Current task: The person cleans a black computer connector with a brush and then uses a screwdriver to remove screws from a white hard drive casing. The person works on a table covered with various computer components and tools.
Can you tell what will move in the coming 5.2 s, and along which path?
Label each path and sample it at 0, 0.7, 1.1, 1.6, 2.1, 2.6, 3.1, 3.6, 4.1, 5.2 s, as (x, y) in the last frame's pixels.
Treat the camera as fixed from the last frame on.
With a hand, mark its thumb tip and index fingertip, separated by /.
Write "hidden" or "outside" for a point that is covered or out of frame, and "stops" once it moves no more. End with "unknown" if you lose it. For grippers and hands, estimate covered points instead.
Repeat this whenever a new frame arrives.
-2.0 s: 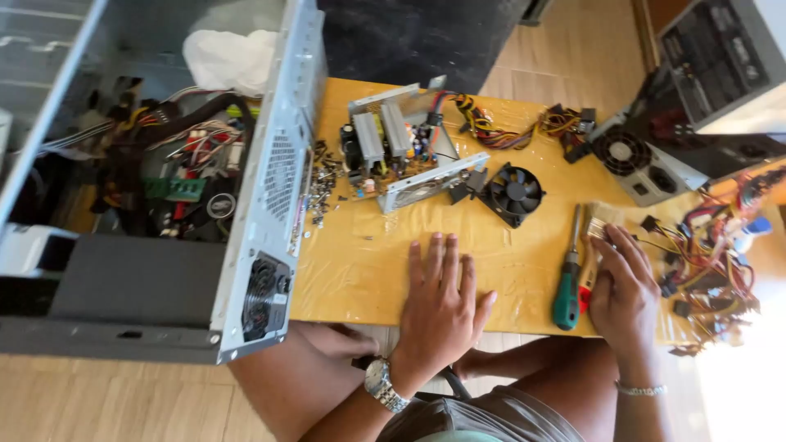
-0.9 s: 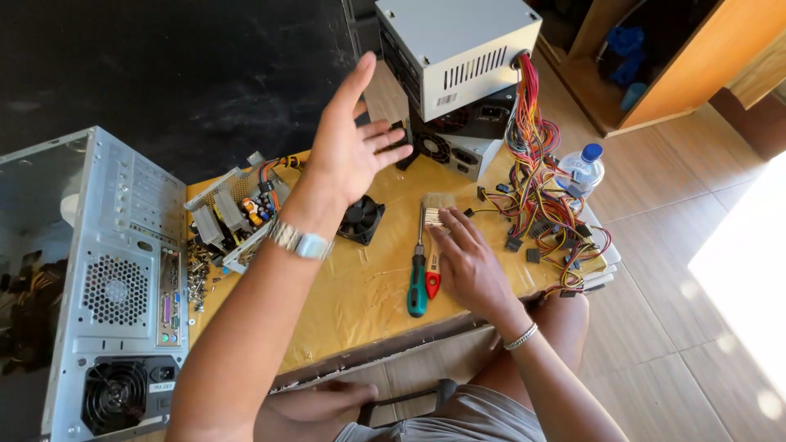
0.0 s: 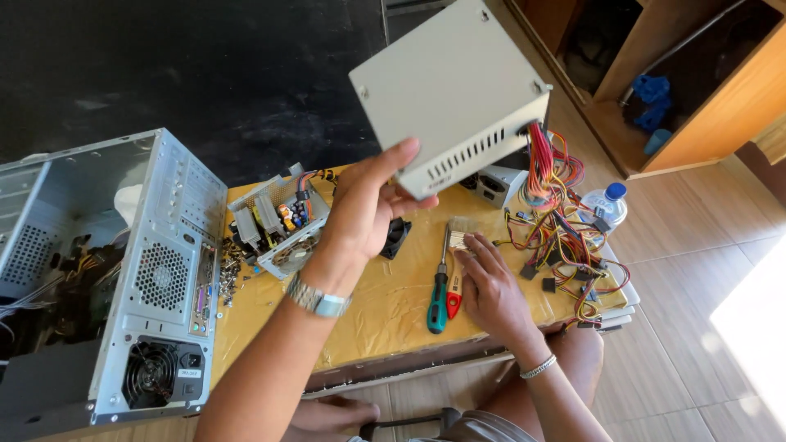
light grey power supply unit: (450, 96) (361, 247) (346, 282) (340, 328) (349, 329) (355, 324) (353, 328) (342, 320) (342, 318) (353, 316)
bundle of colored cables with black connectors: (555, 221) (526, 246) (515, 256) (508, 269) (528, 297) (516, 329) (508, 330) (506, 337) (503, 263) (472, 209)
left hand: (418, 141)/(418, 159) (329, 324)/(325, 271) (322, 344)/(318, 299) (320, 383)/(332, 356) (327, 375)/(332, 364) (343, 402)/(312, 338) (347, 387)/(293, 349) (317, 371)/(330, 345) (340, 363)/(284, 303) (309, 280)/(311, 288)
right hand: (469, 271)/(454, 253) (463, 272)/(454, 248) (436, 297)/(435, 279) (440, 294)/(436, 262) (474, 286)/(470, 262) (450, 329)/(430, 303) (452, 329)/(429, 305) (446, 361)/(425, 312) (495, 323)/(460, 259) (485, 280)/(473, 272)

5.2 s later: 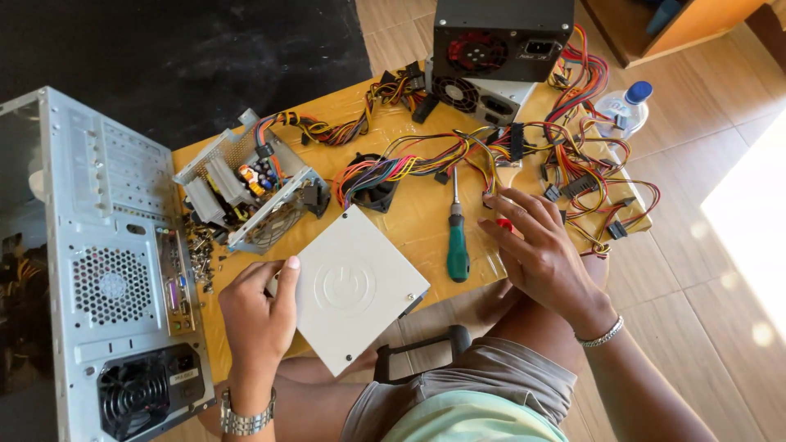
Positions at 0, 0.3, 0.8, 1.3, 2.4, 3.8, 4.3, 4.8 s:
wooden paintbrush with red tip: (505, 187) (505, 187) (505, 187) (505, 187) (508, 220) (547, 242) (553, 229) (538, 247)
bundle of colored cables with black connectors: (473, 150) (473, 150) (493, 126) (513, 204) (465, 137) (442, 173) (435, 193) (445, 177)
left hand: (292, 262)/(296, 267) (321, 268)/(306, 254) (473, 186)/(468, 138) (473, 199)/(494, 194) (461, 153)/(465, 124) (438, 134)/(445, 189) (446, 133)/(453, 167) (445, 140)/(449, 178)
right hand: (499, 234)/(483, 226) (531, 207)/(529, 193) (502, 141)/(518, 125) (478, 227)/(508, 236) (474, 205)/(485, 185) (462, 223)/(488, 201) (475, 204)/(500, 183) (441, 236)/(446, 229)

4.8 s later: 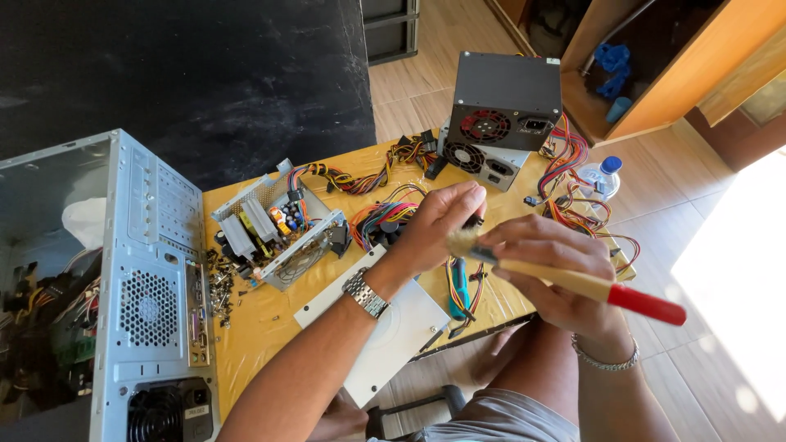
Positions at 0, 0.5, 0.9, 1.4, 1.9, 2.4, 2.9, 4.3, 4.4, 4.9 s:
wooden paintbrush with red tip: (565, 276) (587, 248) (526, 252) (521, 249) (618, 253) (562, 290) (581, 269) (620, 276) (612, 256) (624, 268)
bundle of colored cables with black connectors: (472, 223) (466, 228) (476, 241) (480, 244) (477, 230) (470, 222) (495, 212) (514, 230) stops
left hand: (478, 192)/(479, 222) (471, 180)/(474, 218) (482, 195)/(474, 227) (487, 205)/(474, 234) (482, 183)/(470, 219) (471, 179)/(474, 220) (492, 209)/(507, 193) (507, 233)/(509, 238) stops
right hand: (485, 265)/(491, 258) (526, 246)/(529, 238) (481, 266)/(472, 259) (470, 278)/(477, 272) (585, 252)/(571, 210) (492, 275)/(502, 247) (528, 252)/(538, 240) (557, 266)/(549, 253) (574, 246)/(565, 228) (566, 260)/(564, 241)

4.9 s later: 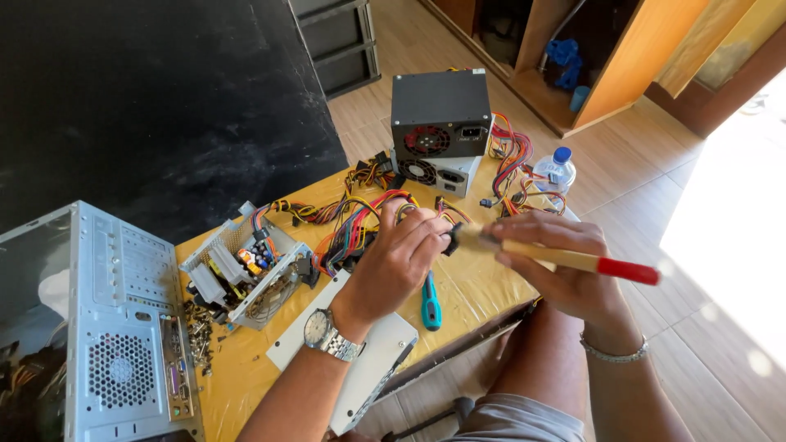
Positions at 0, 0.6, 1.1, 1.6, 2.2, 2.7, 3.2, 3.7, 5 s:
wooden paintbrush with red tip: (553, 255) (592, 251) (514, 252) (519, 253) (517, 244) (519, 230) (463, 247) (499, 258) (423, 259)
bundle of colored cables with black connectors: (451, 238) (442, 225) (441, 223) (437, 251) (418, 255) (423, 250) (428, 257) (418, 238) (345, 225)
left hand: (444, 236)/(446, 240) (441, 230)/(434, 230) (447, 228)/(432, 223) (444, 265)/(447, 211) (442, 246)/(431, 250) (434, 251)/(440, 230) (446, 261)/(424, 260) (433, 241)/(414, 236) (379, 201)/(358, 217)
right hand: (497, 257)/(493, 239) (540, 239)/(536, 237) (459, 253)/(463, 238) (461, 252)/(463, 237) (480, 244)/(465, 217) (472, 231)/(470, 211) (454, 241)/(444, 237) (453, 253)/(458, 212) (389, 287)/(403, 244)

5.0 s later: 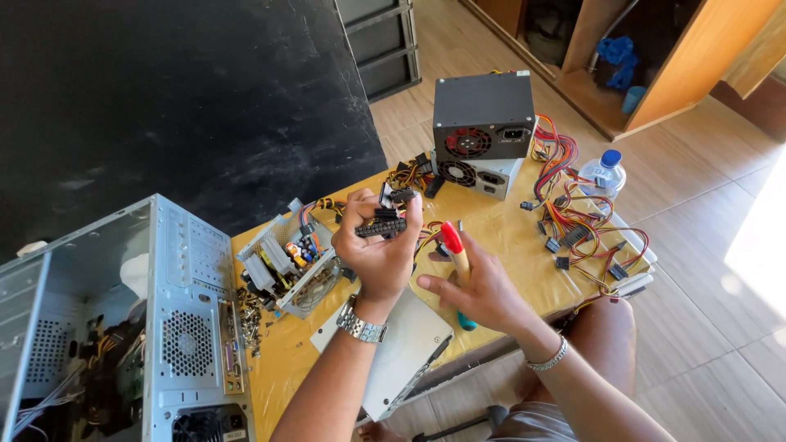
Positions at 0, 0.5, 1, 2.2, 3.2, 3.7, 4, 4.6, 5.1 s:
wooden paintbrush with red tip: (458, 258) (471, 251) (537, 241) (595, 246) (606, 255) (612, 261) (589, 262) (595, 252) (601, 265)
bundle of colored cables with black connectors: (384, 221) (393, 216) (462, 252) (465, 260) (476, 259) (483, 253) (487, 253) (488, 252) (476, 258)
left hand: (418, 199)/(397, 214) (419, 200)/(401, 205) (481, 260)/(491, 228) (479, 265)/(473, 268) (497, 257)/(490, 258) (491, 250)/(486, 255) (486, 246)/(481, 254) (491, 246)/(484, 257) (492, 251)/(481, 260)
right hand: (424, 284)/(439, 243) (444, 255)/(441, 237) (499, 258)/(488, 242) (526, 229)/(542, 226) (531, 276)/(534, 256) (555, 291)/(543, 266) (530, 283)/(524, 273) (534, 254)/(538, 244) (530, 275)/(537, 262)

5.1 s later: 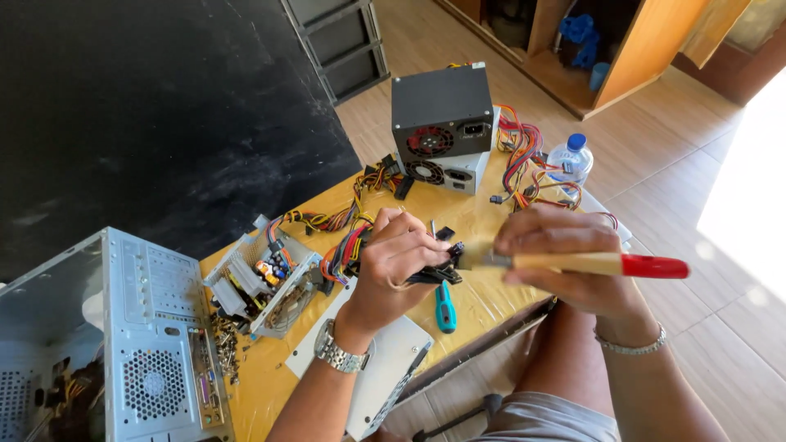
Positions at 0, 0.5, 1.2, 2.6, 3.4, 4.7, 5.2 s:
wooden paintbrush with red tip: (567, 262) (567, 279) (567, 265) (510, 267) (571, 325) (568, 228) (566, 227)
bundle of colored cables with black connectors: (442, 265) (428, 271) (409, 264) (404, 245) (416, 244) (455, 270) (461, 270)
left hand: (457, 257)/(447, 266) (461, 271)/(442, 279) (438, 284)/(414, 277) (442, 255)/(416, 248) (448, 257)/(412, 249) (461, 263)/(450, 277) (460, 257)/(460, 270)
right hand: (498, 278)/(504, 264) (493, 298)/(494, 278) (497, 273)/(501, 258) (455, 275)/(450, 263) (521, 350)/(488, 293) (494, 206)/(519, 228) (489, 215)/(506, 232)

